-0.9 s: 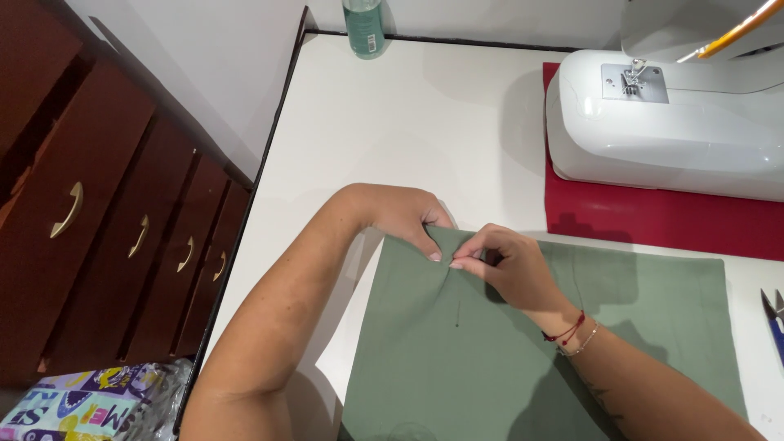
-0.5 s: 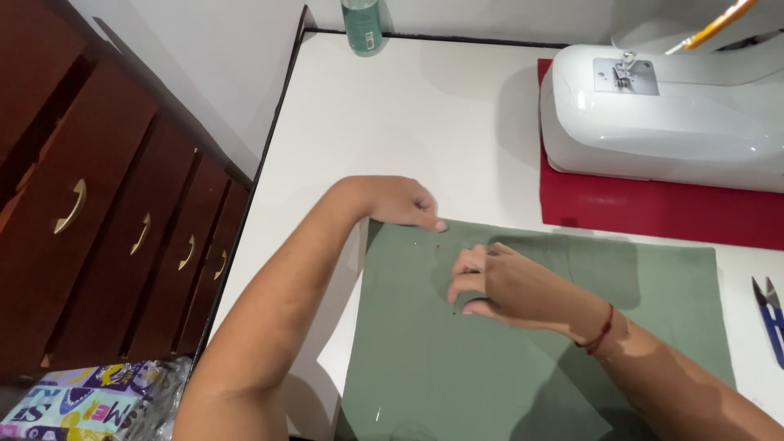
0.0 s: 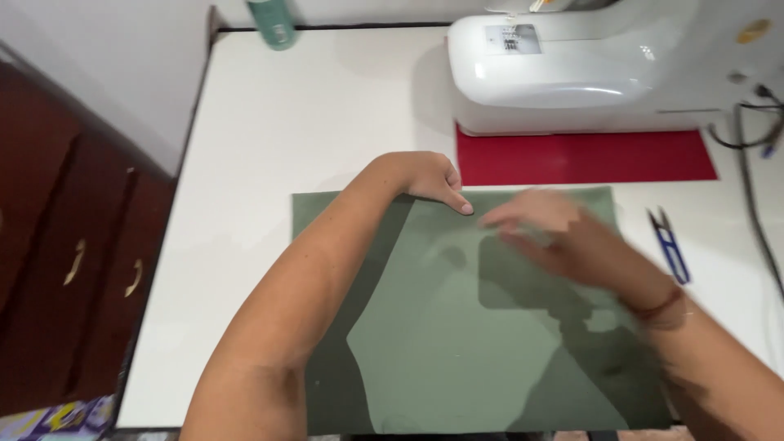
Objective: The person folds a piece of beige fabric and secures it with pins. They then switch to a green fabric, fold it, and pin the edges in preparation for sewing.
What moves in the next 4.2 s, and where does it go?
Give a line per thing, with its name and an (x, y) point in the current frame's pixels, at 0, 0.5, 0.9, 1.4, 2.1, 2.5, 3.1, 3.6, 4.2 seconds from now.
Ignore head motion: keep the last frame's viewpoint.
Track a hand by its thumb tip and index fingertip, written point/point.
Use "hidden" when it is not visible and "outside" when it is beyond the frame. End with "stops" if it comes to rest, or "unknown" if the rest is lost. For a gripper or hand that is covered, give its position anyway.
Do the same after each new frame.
green fabric: (472, 309) (449, 308) (447, 307) (454, 302) (462, 303) (464, 304) stops
dark-headed sewing pin: (491, 241) (613, 210) (599, 209) (598, 206) (593, 214) (598, 216) (595, 221) stops
left hand: (468, 213)/(448, 207) (564, 215)/(555, 207) (562, 216)/(562, 211) (572, 215)/(576, 211) (581, 222)/(588, 213) (584, 223)/(590, 216) (577, 222)/(590, 214) (581, 221)/(593, 217) (487, 214)/(483, 202)
right hand: (505, 235)/(490, 228) (619, 209)/(629, 203) (604, 213)/(616, 209) (604, 215)/(611, 209) (599, 217)/(603, 213) (607, 219)/(611, 214) (602, 221)/(605, 217) (609, 232)/(600, 215) (615, 230)/(621, 181)

